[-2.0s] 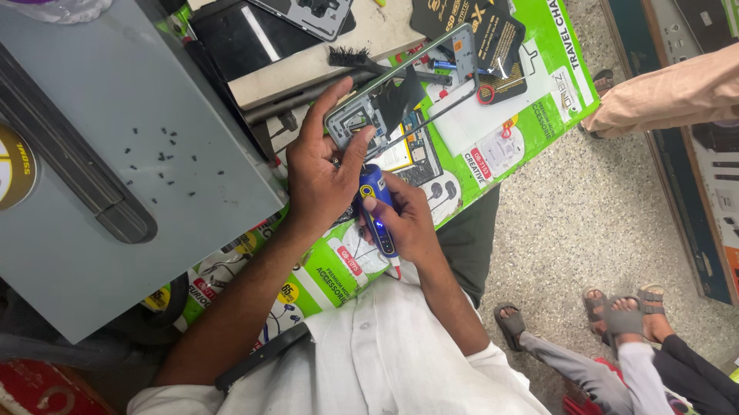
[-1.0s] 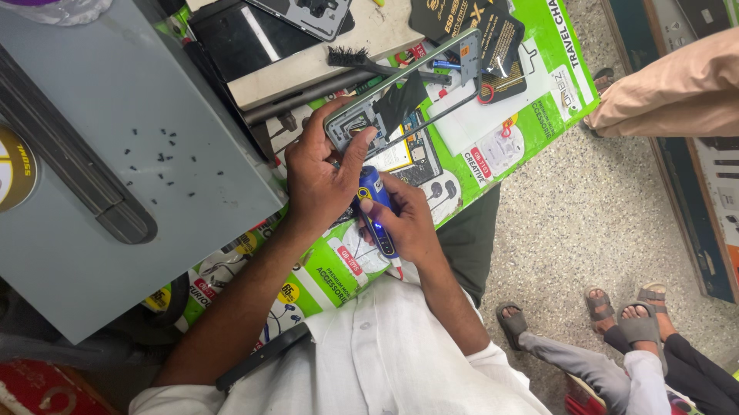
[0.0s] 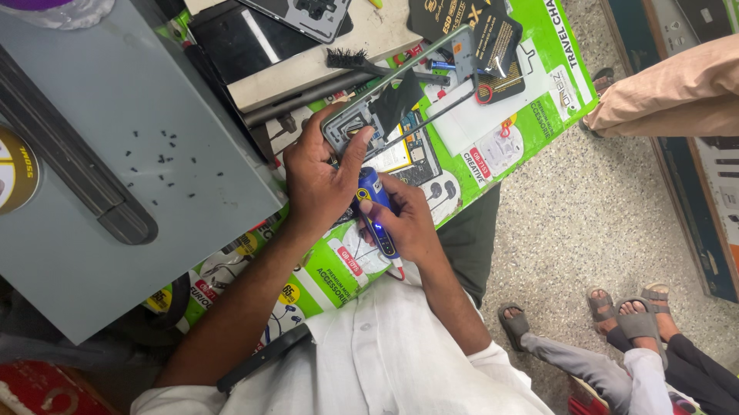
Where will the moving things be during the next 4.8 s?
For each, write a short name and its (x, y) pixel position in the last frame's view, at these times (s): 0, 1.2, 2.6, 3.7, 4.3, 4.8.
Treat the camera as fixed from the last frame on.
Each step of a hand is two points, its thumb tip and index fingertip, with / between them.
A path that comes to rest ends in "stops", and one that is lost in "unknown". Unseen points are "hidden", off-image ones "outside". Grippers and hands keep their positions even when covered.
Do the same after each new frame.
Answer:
gray-green phone midframe: (400, 92) (397, 96) (332, 226) (341, 353) (359, 305) (362, 191)
blue electric rotary tool: (378, 213) (377, 215) (346, 325) hidden (367, 379) (373, 296)
left hand: (367, 135)/(350, 101) (366, 136)/(353, 109) (315, 255)/(301, 238) (329, 365)/(317, 349) (337, 323)/(337, 312) (329, 221)/(334, 201)
right hand: (363, 205)/(353, 190) (363, 205)/(354, 193) (338, 317)/(327, 307) unknown

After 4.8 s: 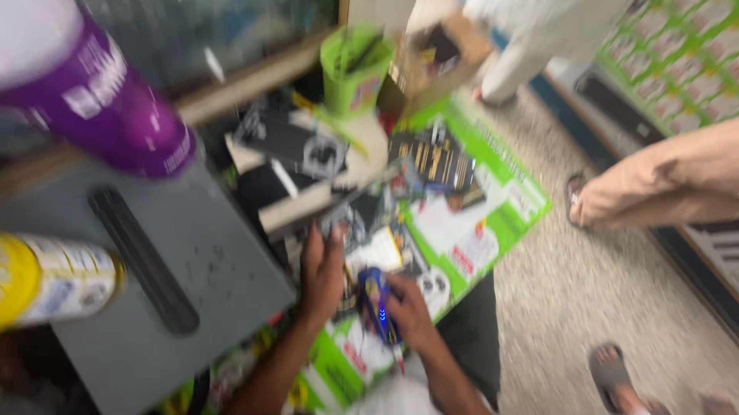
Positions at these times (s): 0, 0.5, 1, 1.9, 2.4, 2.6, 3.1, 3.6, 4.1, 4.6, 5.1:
gray-green phone midframe: (367, 205) (409, 145) (412, 137) (402, 129) (398, 121) (402, 123) (402, 125) (395, 125) (408, 129) stops
blue electric rotary tool: (380, 307) (387, 241) (383, 235) stops
left hand: (336, 234)/(341, 216) (358, 160)/(369, 143) (367, 160)/(376, 145) (362, 154)/(366, 132) (350, 152)/(356, 135) (358, 153)/(357, 127) (357, 154)/(360, 134) (349, 157)/(352, 140) (362, 157)/(365, 135) stops
right hand: (375, 297)/(364, 289) (380, 231)/(368, 215) (372, 225)/(364, 215) (369, 220)/(362, 210) (375, 219)/(363, 202) (380, 219)/(366, 200) (371, 221)/(361, 207) (372, 224)/(361, 203) stops

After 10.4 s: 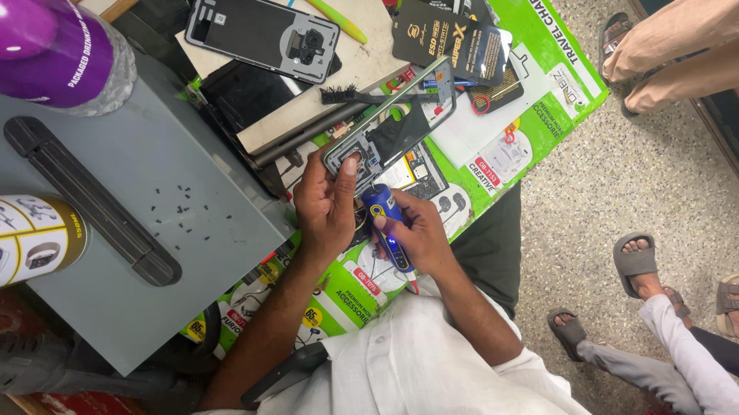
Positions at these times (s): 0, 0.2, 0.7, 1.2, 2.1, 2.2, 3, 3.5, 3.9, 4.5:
gray-green phone midframe: (390, 126) (390, 126) (390, 124) (384, 119) (367, 99) (367, 99) (365, 101) (366, 101) (362, 99) (367, 103)
left hand: (350, 166)/(352, 145) (350, 166)/(351, 145) (348, 165)/(350, 144) (336, 161)/(335, 143) (340, 163)/(338, 145) (341, 165)/(339, 142) (340, 167)/(335, 151) (343, 166)/(343, 154) (340, 167)/(339, 150) (340, 164)/(336, 147)
right hand: (377, 220)/(365, 204) (378, 219)/(366, 204) (378, 219)/(366, 204) (392, 216)/(378, 196) (373, 222)/(365, 206) stops

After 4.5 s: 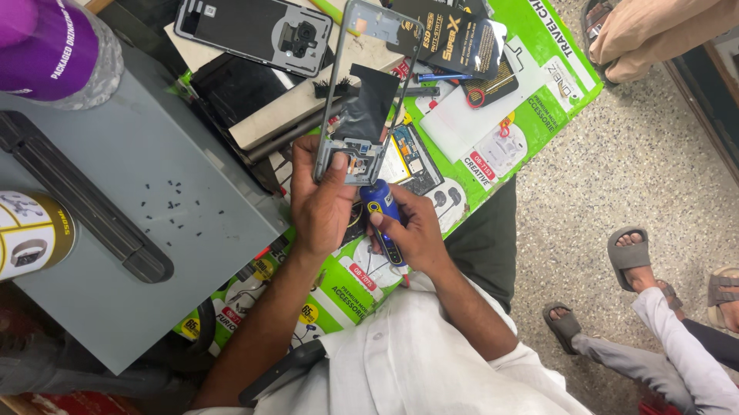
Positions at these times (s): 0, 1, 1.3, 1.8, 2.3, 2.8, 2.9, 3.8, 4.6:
gray-green phone midframe: (366, 96) (397, 125) stops
left hand: (338, 158)/(334, 141) (359, 157)/(350, 131) (362, 156)/(353, 130) stops

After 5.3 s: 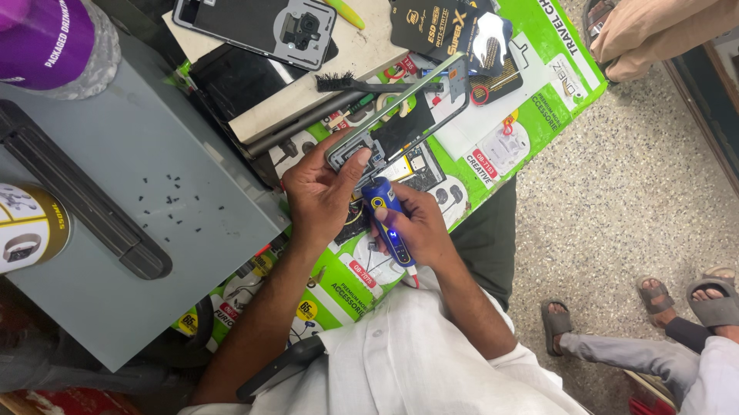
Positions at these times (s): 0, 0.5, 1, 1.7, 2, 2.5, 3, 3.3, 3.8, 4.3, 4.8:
left hand: (363, 157)/(358, 131) (366, 157)/(361, 134) (369, 159)/(366, 135) (367, 157)/(362, 134) (358, 149)/(354, 124) (355, 147)/(349, 120) (356, 148)/(350, 121) (357, 149)/(351, 121) (357, 148)/(352, 122) (358, 148)/(354, 124) (360, 151)/(358, 129)

